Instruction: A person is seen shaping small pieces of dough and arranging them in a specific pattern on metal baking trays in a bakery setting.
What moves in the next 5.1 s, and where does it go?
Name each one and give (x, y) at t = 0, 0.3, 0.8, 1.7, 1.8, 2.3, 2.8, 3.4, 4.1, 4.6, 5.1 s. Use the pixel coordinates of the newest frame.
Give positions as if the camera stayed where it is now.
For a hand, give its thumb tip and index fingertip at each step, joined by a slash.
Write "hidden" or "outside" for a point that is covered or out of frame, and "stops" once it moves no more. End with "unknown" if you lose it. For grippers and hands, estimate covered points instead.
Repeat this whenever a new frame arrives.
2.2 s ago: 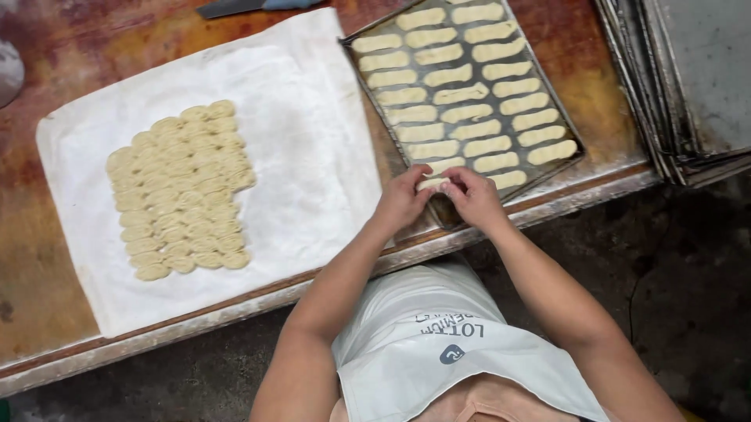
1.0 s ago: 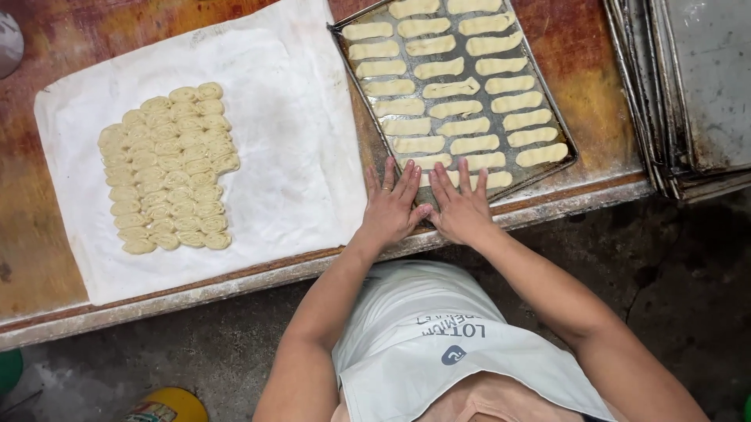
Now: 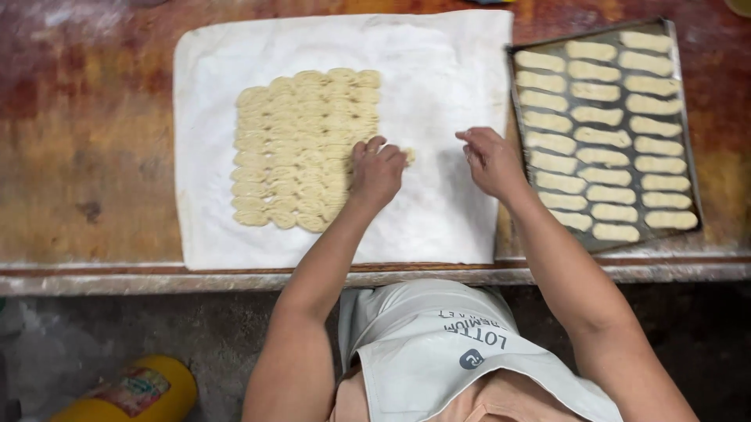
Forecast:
metal baking tray filled with dough strips: (604, 135) (604, 135) (604, 135) (604, 135) (604, 135) (598, 146) (555, 134) (425, 96) outside outside outside
pale dough piece: (567, 219) (567, 219) (567, 219) (567, 219) (567, 219) (567, 219) (489, 209) (364, 168) (382, 9) outside outside
pale dough piece: (399, 156) (528, 218) (569, 234) (564, 238) (569, 240) (562, 240) (490, 234) (366, 194) (381, 30) (396, 7) (396, 7)
left hand: (405, 163)/(401, 161) (527, 228)/(537, 208) (570, 240)/(575, 228) (571, 265)/(567, 230) (551, 254)/(547, 230) (541, 227)/(532, 231) (480, 234)/(471, 232) (338, 183)/(340, 193) (436, 122)/(439, 119) (456, 134)/(463, 131) (577, 216)/(579, 215)
right hand: (467, 149)/(459, 135) (534, 225)/(535, 205) (581, 244)/(577, 236) (571, 269)/(584, 236) (566, 273)/(573, 240) (684, 210)/(705, 205) (664, 217)/(649, 210) (528, 189)/(520, 175) (541, 15)/(534, 16) (513, 97)/(513, 80) (714, 235)/(728, 224)

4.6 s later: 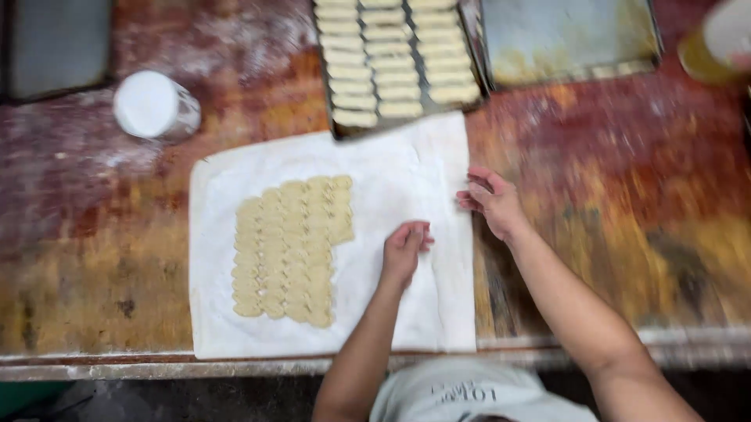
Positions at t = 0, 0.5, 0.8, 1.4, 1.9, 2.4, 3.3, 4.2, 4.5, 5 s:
dented metal baking tray: outside outside outside outside outside (602, 292) (589, 235) (578, 221) (578, 215) (573, 217)
left hand: (419, 228)/(426, 224) (556, 304)/(559, 302) outside outside outside/(738, 327) (494, 311)/(482, 316) (419, 296)/(414, 288) (495, 300)/(488, 293) (524, 318)/(522, 318) (379, 262)/(378, 255)
right hand: (472, 188)/(471, 172) (717, 328)/(731, 316) outside outside outside (694, 352)/(700, 343) (588, 304)/(589, 292) (670, 285)/(689, 278) (690, 251)/(705, 244) (560, 287)/(568, 270)

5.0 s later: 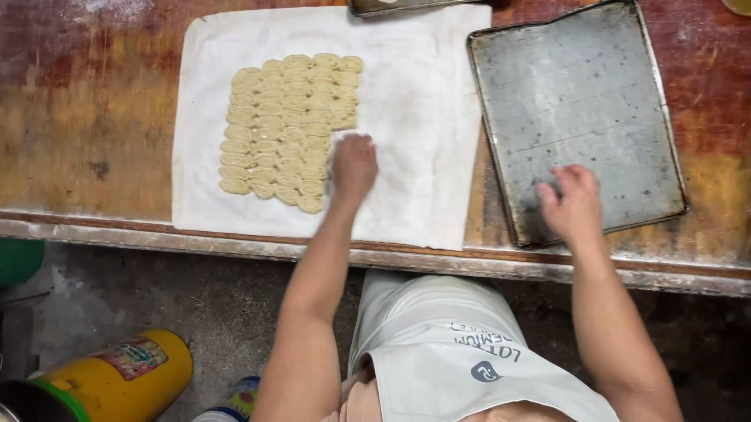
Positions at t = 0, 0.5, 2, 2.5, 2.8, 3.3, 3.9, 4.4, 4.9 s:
pale dough piece: (343, 122) (348, 140) (529, 236) (527, 222) stops
pale dough piece: (344, 108) (344, 108) (344, 108) (344, 108) (339, 112) (446, 167) (530, 205) (531, 210) (525, 204)
left hand: (371, 146)/(370, 140) (351, 150)/(350, 151) (541, 261)/(531, 221) (480, 216)/(476, 181) (345, 122)/(343, 109) (446, 172)/(449, 162) (520, 205)/(518, 201) (540, 239)/(524, 204) (353, 118)/(353, 103)
right hand: (542, 187)/(554, 172) (482, 207)/(493, 192) (522, 258)/(533, 222) (523, 246)/(532, 216) (430, 201)/(440, 171) (527, 177)/(539, 159) (534, 209)/(535, 209) (527, 247)/(534, 204) (466, 193)/(483, 163)

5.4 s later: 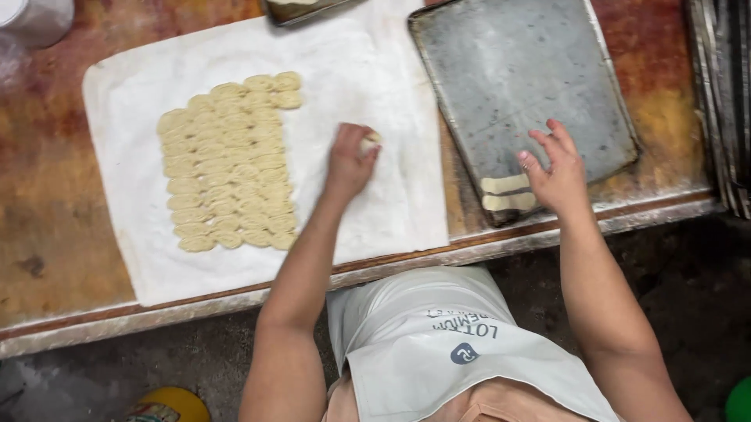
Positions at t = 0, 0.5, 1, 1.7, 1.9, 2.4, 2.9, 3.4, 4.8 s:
pale dough piece: (370, 142) (492, 167) (496, 166) (507, 169) (507, 169) (488, 171) (493, 167) stops
pale dough piece: (286, 100) (286, 100) (286, 100) (286, 100) (286, 100) (286, 100) (288, 104) (442, 136) (482, 148)
pale dough piece: (286, 81) (286, 81) (286, 81) (286, 81) (286, 81) (286, 81) (286, 81) (286, 81) (312, 106)
left hand: (377, 148)/(374, 133) (489, 170)/(486, 161) (491, 168)/(490, 164) (491, 181)/(473, 154) (490, 211)/(485, 204) (470, 172)/(465, 167) (298, 114)/(298, 104) (441, 147)/(446, 122) (340, 119)/(326, 107)
right hand: (521, 156)/(530, 134) (495, 173)/(492, 161) (503, 169)/(502, 167) (522, 187)/(517, 153) (537, 193)/(535, 186) (505, 178)/(500, 171) (397, 172)/(396, 166) (524, 126)/(524, 121) (486, 156)/(499, 124)

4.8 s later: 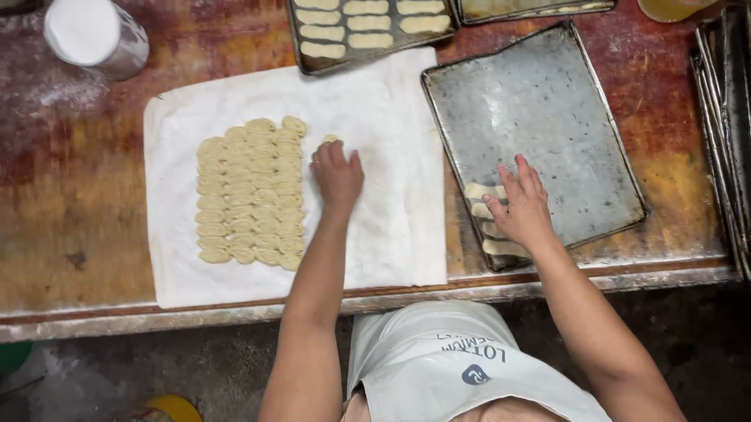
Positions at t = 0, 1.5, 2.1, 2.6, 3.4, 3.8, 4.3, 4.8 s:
pale dough piece: (331, 142) (480, 192) (478, 171) stops
pale dough piece: (292, 263) (292, 263) (292, 263) (293, 254) (479, 158) (469, 162) (472, 175) (480, 155)
left hand: (355, 155)/(342, 143) (499, 196)/(484, 167) (401, 230)/(387, 200) (295, 270)/(295, 268) (472, 159)/(472, 151) (470, 155)/(467, 154) (493, 175)/(476, 151) (293, 254)/(289, 244)
right hand: (486, 200)/(501, 171) (485, 205)/(483, 170) (417, 206)/(423, 178) (301, 251)/(293, 247) (497, 163)/(495, 148) (485, 166)/(481, 160) (474, 181)/(484, 154) (320, 240)/(308, 228)

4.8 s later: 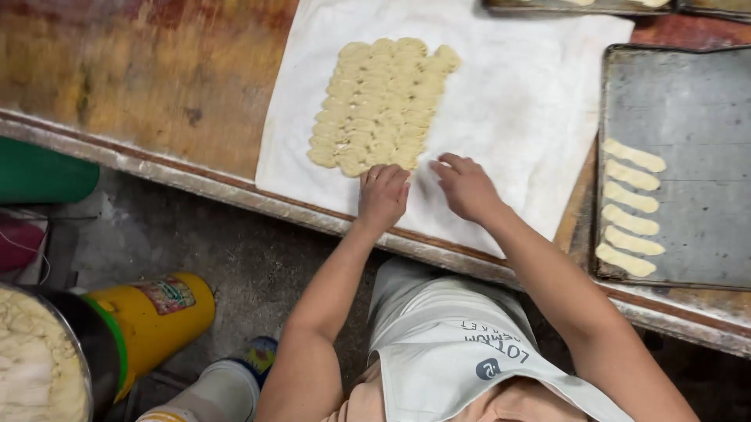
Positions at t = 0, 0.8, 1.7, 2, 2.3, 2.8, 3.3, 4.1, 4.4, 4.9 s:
pale dough piece: (401, 176) (636, 136) (641, 150) (633, 153) (631, 131) stops
pale dough piece: (405, 161) (405, 161) (405, 161) (405, 161) (405, 161) (429, 191) (602, 141) (628, 108) (616, 130) (630, 107)
left hand: (409, 185)/(408, 174) (641, 141)/(652, 118) (682, 155)/(670, 124) (672, 153)/(652, 125) (539, 181)/(540, 149) (433, 202)/(434, 201) (604, 149)/(613, 122) (639, 107)/(649, 85) (659, 127)/(643, 97) (468, 163)/(468, 149)
right hand: (442, 181)/(433, 166) (681, 163)/(679, 152) (645, 158)/(658, 124) (636, 165)/(654, 132) (581, 152)/(593, 134) (448, 153)/(444, 137) (621, 143)/(624, 129) (651, 109)/(657, 96) (634, 133)/(646, 103) (576, 152)/(588, 130)

